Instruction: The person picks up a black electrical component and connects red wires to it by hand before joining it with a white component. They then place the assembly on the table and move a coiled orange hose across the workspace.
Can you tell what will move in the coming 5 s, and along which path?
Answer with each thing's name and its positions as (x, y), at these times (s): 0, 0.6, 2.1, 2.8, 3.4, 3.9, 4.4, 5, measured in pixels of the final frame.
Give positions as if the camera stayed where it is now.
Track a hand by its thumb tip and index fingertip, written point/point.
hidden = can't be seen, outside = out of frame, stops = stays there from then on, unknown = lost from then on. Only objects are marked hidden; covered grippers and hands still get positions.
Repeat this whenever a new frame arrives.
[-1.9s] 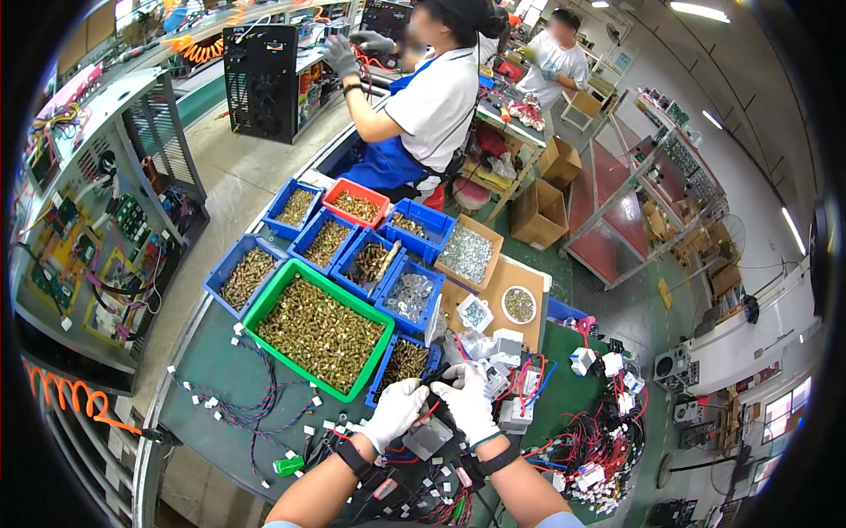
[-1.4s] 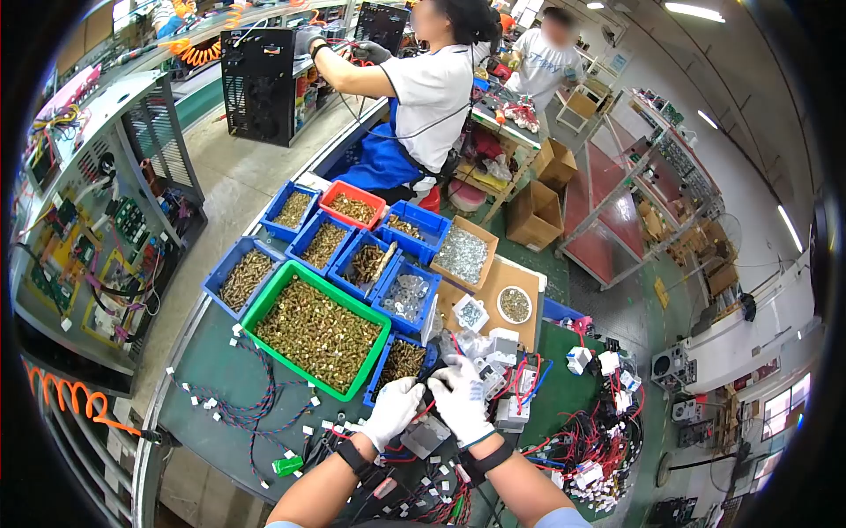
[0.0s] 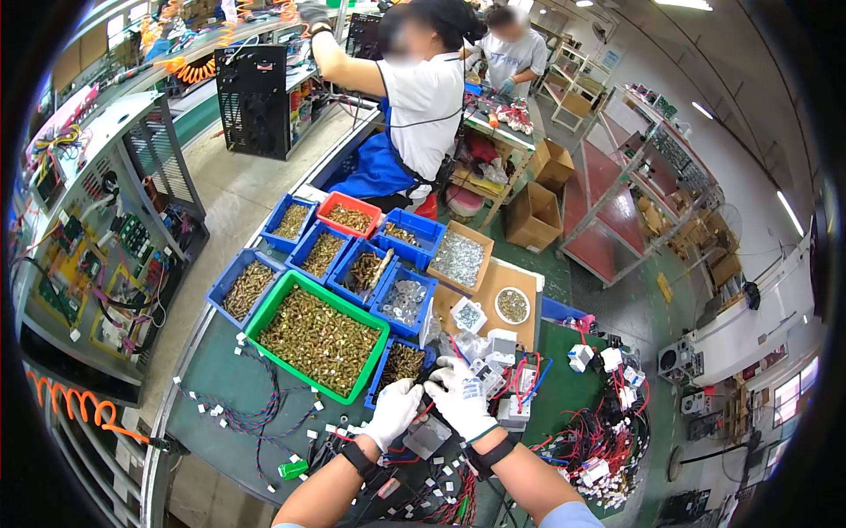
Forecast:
left hand: (420, 388)/(418, 400) (421, 388)/(422, 397) (421, 388)/(421, 397) (423, 387)/(421, 396) (416, 387)/(417, 393) (419, 387)/(419, 395) (421, 387)/(422, 396) (425, 385)/(415, 380)

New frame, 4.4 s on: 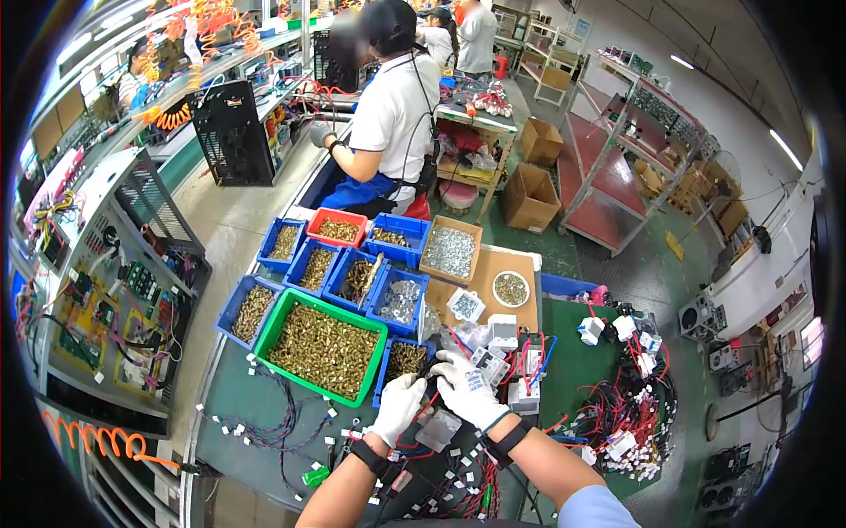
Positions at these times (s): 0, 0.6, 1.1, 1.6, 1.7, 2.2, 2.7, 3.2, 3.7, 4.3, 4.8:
left hand: (423, 381)/(426, 391) (425, 379)/(416, 376) (427, 376)/(415, 381) (419, 380)/(415, 372) stops

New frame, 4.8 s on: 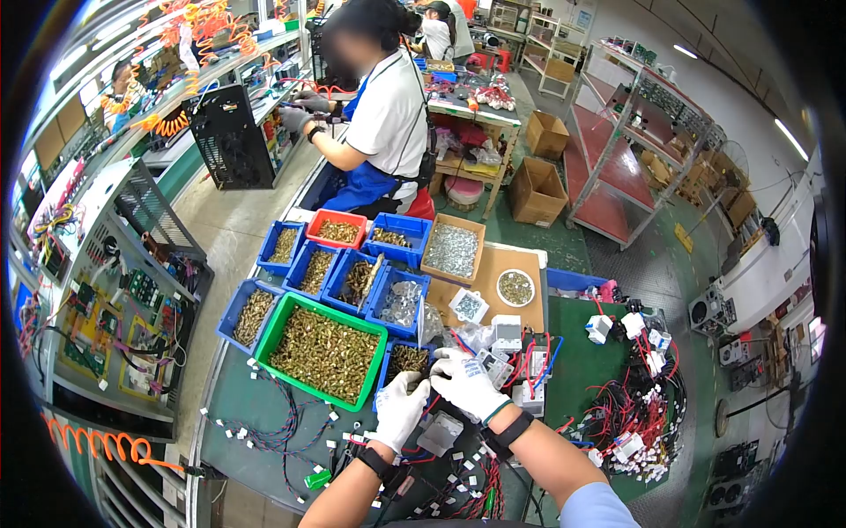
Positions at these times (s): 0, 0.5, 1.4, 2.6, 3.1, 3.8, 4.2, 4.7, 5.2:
right hand: (435, 379)/(437, 375) (440, 383)/(437, 374) (434, 381)/(437, 377) (429, 381)/(436, 375) (437, 391)/(439, 377) (441, 386)/(440, 377) (449, 391)/(440, 376) (446, 403)/(440, 376) (445, 399)/(443, 360)

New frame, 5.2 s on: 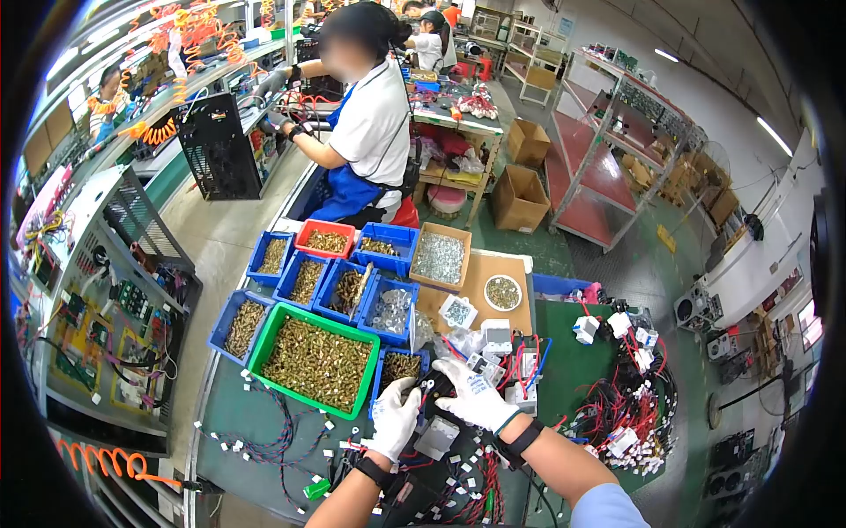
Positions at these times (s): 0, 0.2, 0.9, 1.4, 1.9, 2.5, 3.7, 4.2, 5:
black electrical terminal block: (434, 389) (426, 384) (433, 390) (432, 384) (424, 380) (425, 376) (413, 373) stops
left hand: (416, 391)/(412, 381) (409, 390)/(404, 386) (424, 411)/(413, 413) (423, 408)/(410, 410) (419, 401)/(399, 387) (425, 398)/(420, 388) (415, 390)/(407, 378) stops
right hand: (441, 402)/(436, 365) (433, 398)/(427, 363) (442, 398)/(430, 367) (436, 388)/(431, 366) (431, 389)/(420, 359) (435, 380)/(421, 360) (506, 293)/(505, 291) (420, 391)/(420, 388) (424, 377)/(428, 371)

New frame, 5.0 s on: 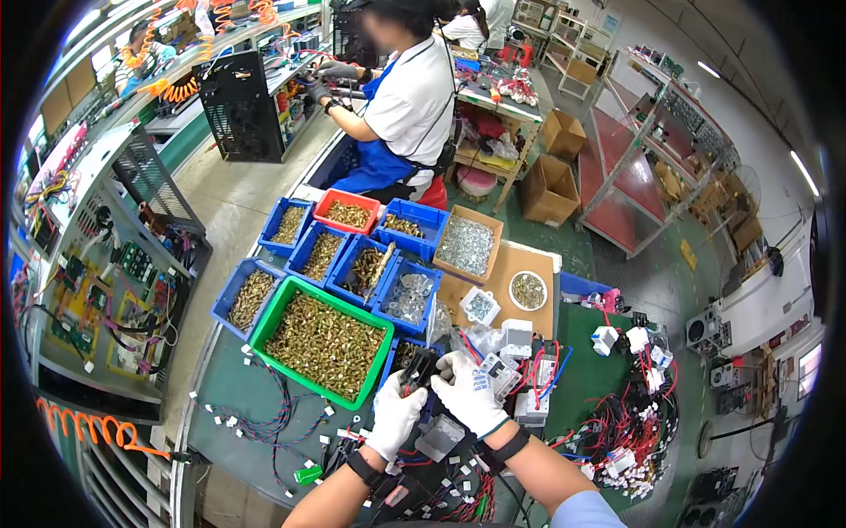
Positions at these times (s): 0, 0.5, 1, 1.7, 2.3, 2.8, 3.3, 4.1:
right hand: (437, 376)/(442, 369) (495, 306)/(494, 304) (481, 300)/(483, 299) (432, 383)/(433, 378) (457, 331)/(457, 326) (469, 251)/(464, 251) (472, 258)/(470, 256) (432, 378)/(427, 372)

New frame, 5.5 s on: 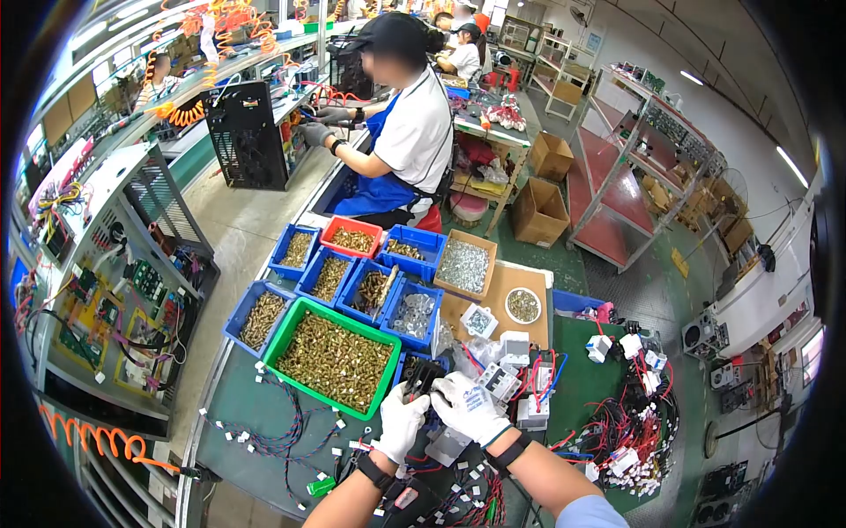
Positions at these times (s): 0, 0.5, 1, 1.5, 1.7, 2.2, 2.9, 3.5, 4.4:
right hand: (437, 396)/(437, 387) (438, 398)/(436, 385) (437, 396)/(434, 388) (431, 397)/(431, 383) (431, 395)/(433, 380) (437, 393)/(436, 383) (435, 394)/(424, 374) (437, 394)/(423, 374) (440, 399)/(440, 374)

